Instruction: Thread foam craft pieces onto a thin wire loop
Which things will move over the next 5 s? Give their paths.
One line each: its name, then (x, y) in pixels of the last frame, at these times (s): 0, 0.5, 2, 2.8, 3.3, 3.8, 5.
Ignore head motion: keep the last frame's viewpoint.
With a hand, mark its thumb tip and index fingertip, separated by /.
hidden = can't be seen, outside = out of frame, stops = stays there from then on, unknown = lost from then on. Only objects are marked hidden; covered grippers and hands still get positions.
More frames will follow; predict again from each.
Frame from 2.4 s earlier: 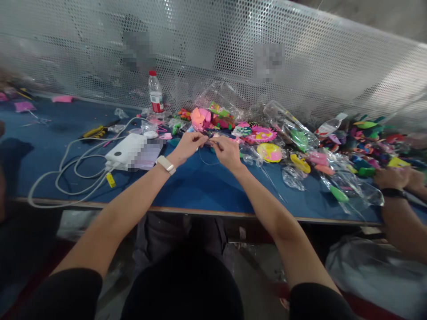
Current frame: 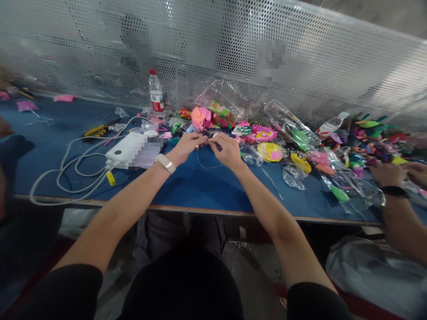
left hand: (208, 135)/(204, 147) (207, 139)/(210, 141) (206, 137)/(205, 143) (206, 140)/(209, 144) (206, 141)/(213, 142) (208, 146)/(206, 144) (207, 139)/(207, 142)

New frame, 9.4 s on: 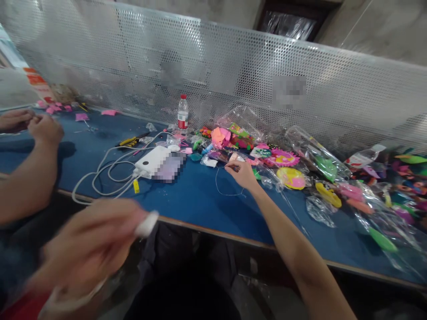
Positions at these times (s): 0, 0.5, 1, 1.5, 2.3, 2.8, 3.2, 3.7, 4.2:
thin wire loop: (229, 180) (229, 181) (228, 181) (229, 181) (229, 184) (227, 187) (225, 190) (227, 196) (228, 197)
right hand: (226, 167)/(224, 168) (225, 168)/(224, 169) (225, 168)/(224, 169) (226, 169)/(222, 169) (225, 171)/(221, 172) (225, 175)/(222, 177) (225, 177)/(223, 178) (240, 172)/(239, 170) (252, 172)/(249, 168)

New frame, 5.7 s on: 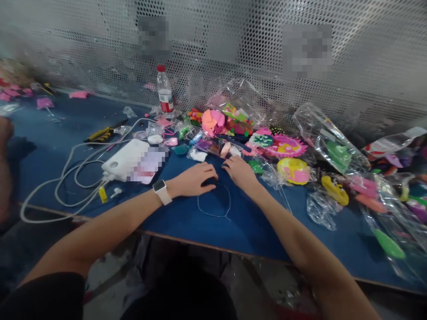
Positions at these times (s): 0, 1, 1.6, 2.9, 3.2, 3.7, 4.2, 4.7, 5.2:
thin wire loop: (214, 200) (221, 188) (219, 190) (214, 196) (213, 186) (208, 193) (210, 189) stops
left hand: (215, 188)/(217, 184) (220, 194)/(225, 180) (212, 175)/(204, 181) (215, 175)/(201, 183) (214, 167)/(208, 179) (210, 172)/(200, 183) (212, 170)/(202, 178) (210, 169)/(201, 178) (209, 169)/(200, 178)
right hand: (223, 167)/(221, 169) (225, 185)/(229, 186) (224, 173)/(224, 175) (220, 175)/(228, 185) (222, 171)/(230, 179) (219, 179)/(226, 185) (219, 173)/(226, 182) (218, 172)/(220, 177) (219, 171)/(219, 177)

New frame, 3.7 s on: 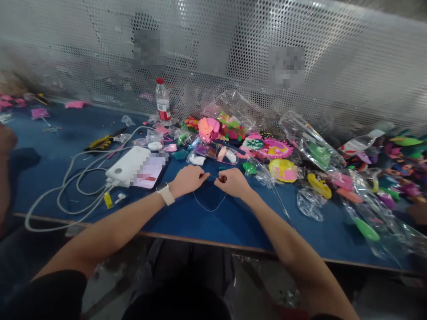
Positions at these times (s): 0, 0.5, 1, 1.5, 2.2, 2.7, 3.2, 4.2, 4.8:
thin wire loop: (209, 193) (210, 189) (211, 188) (211, 188) (212, 183) (210, 181) (211, 185) (208, 187) (207, 190)
left hand: (210, 174)/(201, 184) (212, 171)/(202, 179) (210, 170)/(201, 179) (209, 170)/(201, 179) (209, 168)/(201, 177) (208, 174)/(207, 170) (208, 197)/(199, 195) (205, 199)/(203, 202) (201, 201)/(204, 207)
right hand: (218, 180)/(225, 184) (218, 174)/(225, 182) (217, 173)/(219, 178) (218, 172)/(218, 177) (218, 169)/(218, 173) (216, 194)/(217, 190) (216, 195)/(220, 197) (213, 200)/(213, 202) (215, 203)/(213, 205)

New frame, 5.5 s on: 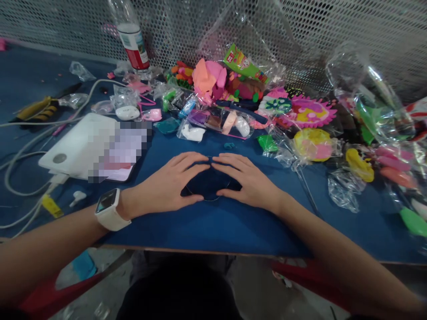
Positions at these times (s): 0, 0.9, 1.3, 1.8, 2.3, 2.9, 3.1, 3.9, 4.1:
left hand: (203, 196)/(210, 172) (204, 198)/(208, 159) (205, 196)/(214, 159) (206, 196)/(216, 158) (205, 197)/(214, 158) (205, 197)/(212, 158) (211, 193)/(215, 159) (208, 192)/(216, 163) (208, 181)/(216, 165)
right hand: (216, 193)/(208, 169) (216, 190)/(210, 162) (216, 188)/(212, 161) (215, 188)/(212, 160) (214, 186)/(212, 158) (213, 188)/(210, 156) (214, 189)/(210, 158) (283, 179)/(285, 177) (302, 186)/(305, 188)

